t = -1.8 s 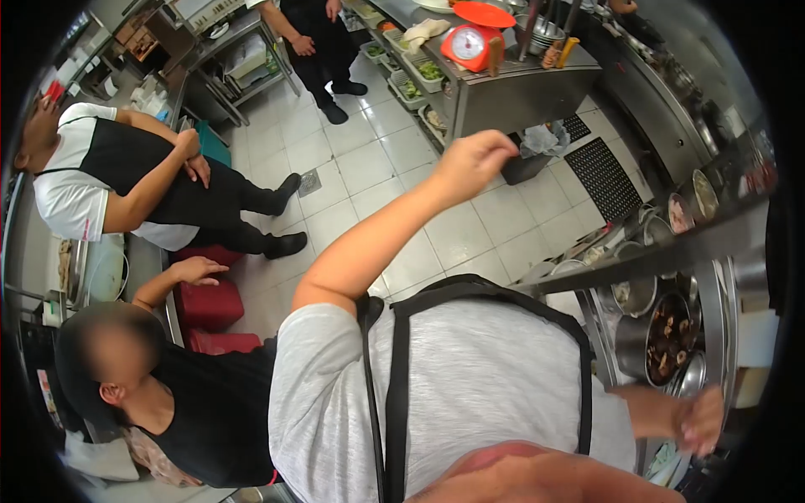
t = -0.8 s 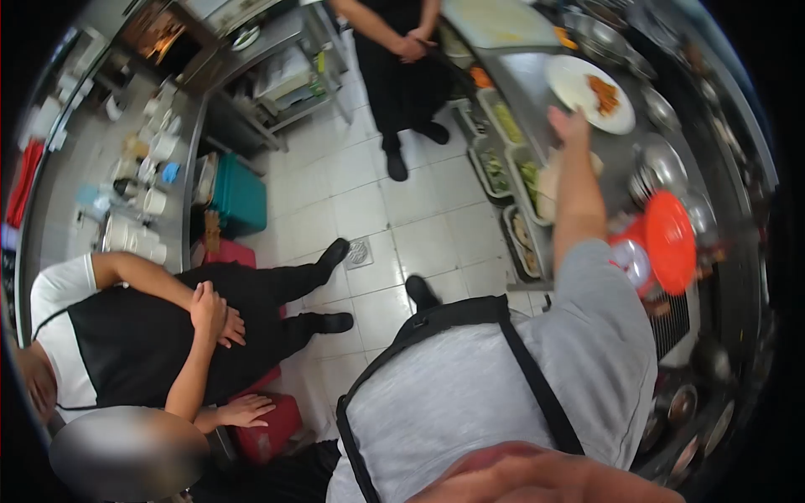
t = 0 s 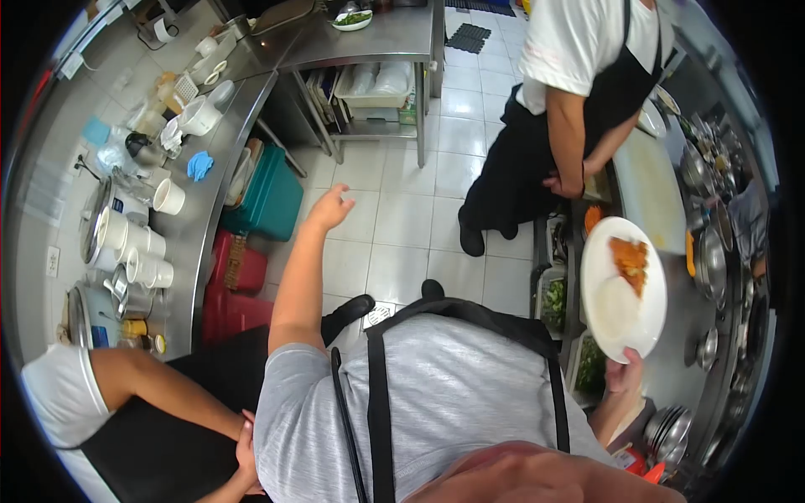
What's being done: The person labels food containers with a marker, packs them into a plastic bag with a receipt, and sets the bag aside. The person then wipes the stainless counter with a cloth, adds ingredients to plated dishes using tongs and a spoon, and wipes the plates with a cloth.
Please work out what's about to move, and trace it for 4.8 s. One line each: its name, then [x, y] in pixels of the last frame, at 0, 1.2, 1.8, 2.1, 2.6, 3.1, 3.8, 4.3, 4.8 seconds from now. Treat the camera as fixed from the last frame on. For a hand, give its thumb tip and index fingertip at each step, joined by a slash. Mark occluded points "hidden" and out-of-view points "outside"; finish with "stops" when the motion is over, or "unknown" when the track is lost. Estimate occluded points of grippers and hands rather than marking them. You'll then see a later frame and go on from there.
white oval plate of rice and orange food: [623, 288] [384, 16] [385, 7] [330, 11] stops
small lidded paper tub of brownish food: [169, 196] [169, 196] [164, 183] [168, 201] [176, 176] [171, 172] [171, 172] [177, 182] [159, 177]
left hand: [352, 204]/[345, 193] [240, 126]/[244, 136] [179, 153]/[170, 165] [153, 196]/[146, 207] [164, 188]/[167, 186] [147, 178]/[156, 178] [146, 191]/[148, 195] [168, 200]/[168, 203] [156, 184]/[157, 192]
right hand: [629, 348]/[631, 328] [416, 33]/[416, 36] [422, 23]/[419, 28] outside [152, 160]/[158, 165] [152, 157]/[159, 156] [177, 146]/[185, 147] [181, 162]/[185, 161] [157, 164]/[162, 168]

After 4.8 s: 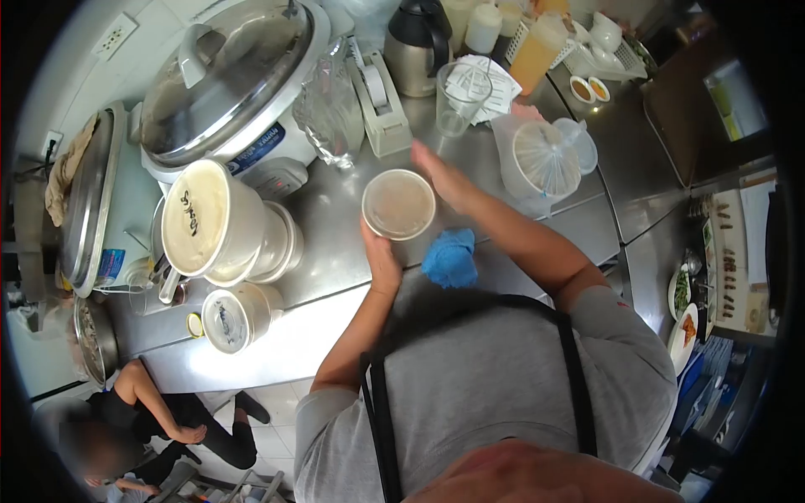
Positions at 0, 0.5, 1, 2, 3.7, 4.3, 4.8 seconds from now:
white marker pen: hidden hidden [427, 170] [421, 171] [439, 161] [444, 158] [431, 187]
black marker cap: hidden hidden [395, 212] [364, 222] [365, 223] [365, 224] [386, 226]
left hand: [384, 233]/[368, 203] [396, 233]/[374, 204] [391, 222]/[375, 193] [383, 212]/[379, 217] [382, 213]/[380, 216] [383, 214]/[380, 221] [399, 226]/[387, 226]
right hand: [420, 152]/[415, 142] [343, 51]/[358, 49] [443, 137]/[440, 138] [388, 196]/[402, 191] [406, 179]/[417, 179] [412, 174]/[422, 175] [391, 212]/[402, 206]

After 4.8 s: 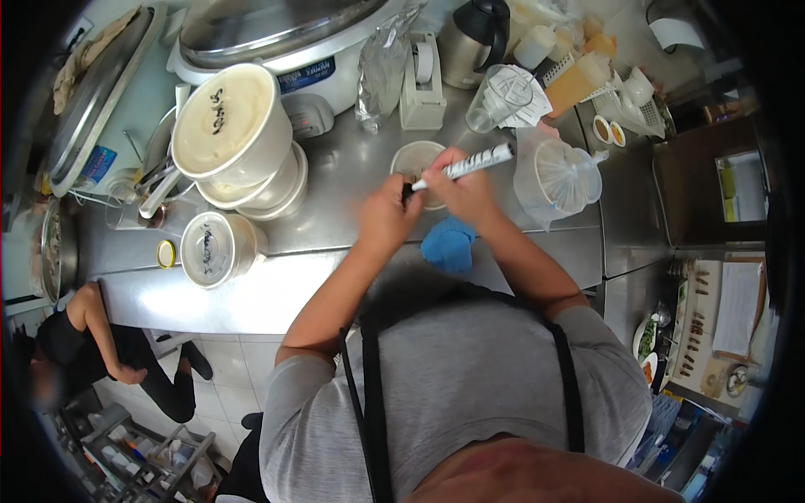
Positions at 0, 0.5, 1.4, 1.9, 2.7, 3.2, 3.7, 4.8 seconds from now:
white marker pen: [465, 165] [460, 89] hidden hidden hidden hidden hidden hidden
black marker cap: [407, 191] [424, 133] hidden hidden hidden hidden hidden hidden
red carrier bag: hidden hidden hidden hidden hidden [658, 171] [372, 225] [444, 333]
blue cloth: [449, 245] [449, 245] [449, 245] [449, 245] [449, 245] [449, 245] [492, 223] [506, 250]
left hand: [420, 194]/[409, 191] [445, 180]/[418, 132] unknown
right hand: [425, 175]/[434, 173] [447, 66]/[452, 86] unknown

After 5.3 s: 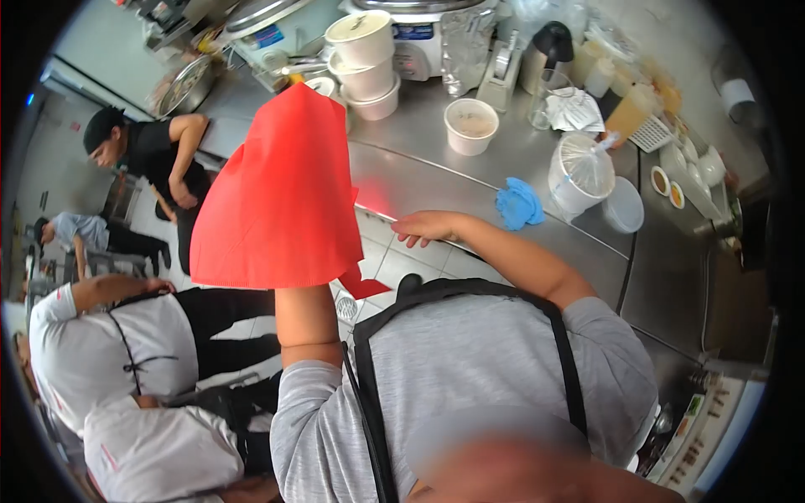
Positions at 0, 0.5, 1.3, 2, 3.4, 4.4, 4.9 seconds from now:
red carrier bag: [283, 195] [254, 231] [281, 247] [323, 217] [280, 251] [361, 220] [441, 185]
left hand: [284, 165]/[291, 156] [208, 246]/[216, 236] [204, 289]/[209, 286] [261, 253]/[260, 246] [236, 217]/[233, 202] [252, 219]/[273, 199] [358, 130]/[383, 133]
right hand: [392, 228]/[395, 234] [324, 197]/[294, 215] [279, 223]/[284, 210] [400, 156]/[399, 150] [323, 203]/[334, 180] [478, 174]/[486, 162] [583, 148]/[590, 147]

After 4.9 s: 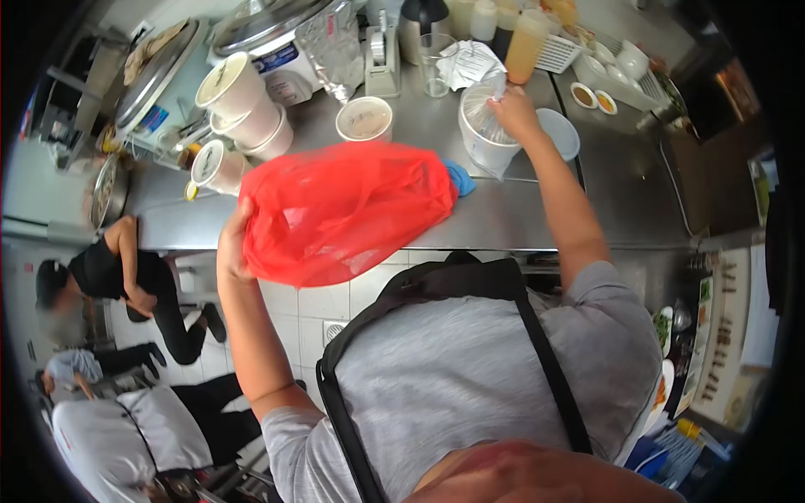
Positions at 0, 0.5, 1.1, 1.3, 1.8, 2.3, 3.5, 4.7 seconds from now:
red carrier bag: [346, 211] [333, 208] [305, 198] [281, 161] [267, 158] [261, 173] [281, 185] [285, 204]
white tub tied in a clear plastic bag: [491, 126] [369, 135] hidden hidden hidden [329, 166] [210, 190] [210, 190]
large paper tub of pale noodles with labeled lid: [230, 86] [230, 86] [230, 86] [230, 86] [230, 86] [230, 86] [220, 93] [357, 103]
left hand: [245, 199]/[272, 186] [262, 163]/[285, 160] [337, 262]/[337, 238] [305, 254]/[306, 242] [240, 96]/[253, 97] [160, 153]/[178, 137] [214, 204]/[232, 194] [236, 240]/[253, 228]
right hand: [487, 102]/[495, 96] [366, 110]/[373, 101] [289, 196]/[282, 181] [269, 142]/[266, 124] [300, 169]/[297, 156] [350, 175]/[343, 170] [246, 65]/[249, 71] [251, 94]/[260, 97]

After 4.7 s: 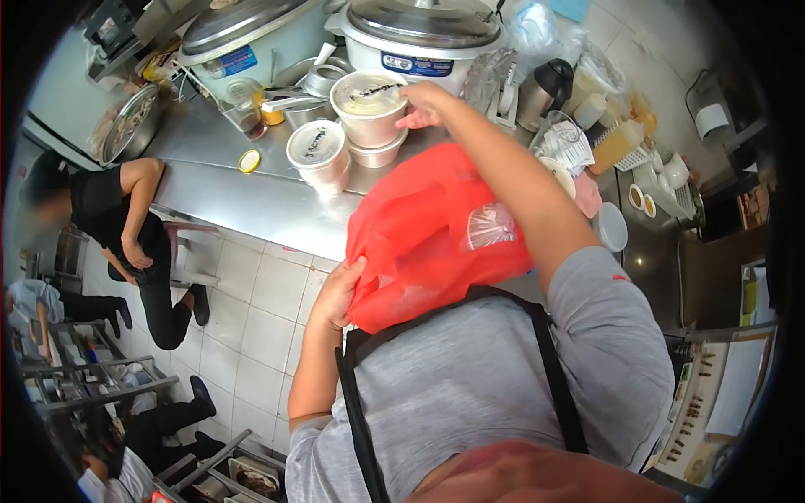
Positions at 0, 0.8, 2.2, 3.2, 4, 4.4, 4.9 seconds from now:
small lidded paper tub of brownish food: [520, 166] [520, 166] [520, 166] [520, 166] [520, 166] [520, 166] [498, 149]
red carrier bag: [434, 236] [462, 258] [437, 228] [500, 209] [467, 229] [478, 229] [477, 228]
large paper tub of pale noodles with labeled lid: [557, 179] hidden hidden [546, 186] [505, 224] [499, 230] [499, 230]
large paper tub of yellowish food with labeled lid: [371, 106] [437, 194] [420, 223] hidden hidden hidden hidden
shallow paper tub of pinkish food with labeled lid: [376, 147] [376, 147] [409, 93] [435, 210] stops
left hand: [362, 257]/[377, 247] [348, 194]/[370, 191] [348, 228]/[372, 227] [488, 230]/[465, 183] [582, 326]/[579, 284] [514, 174]/[508, 135] [501, 197]/[496, 185]
right hand: [401, 93]/[400, 99] [486, 177]/[456, 155] [448, 71]/[451, 69] [567, 190]/[563, 195] [549, 201]/[532, 193] [535, 177]/[526, 175] [516, 137]/[515, 138]

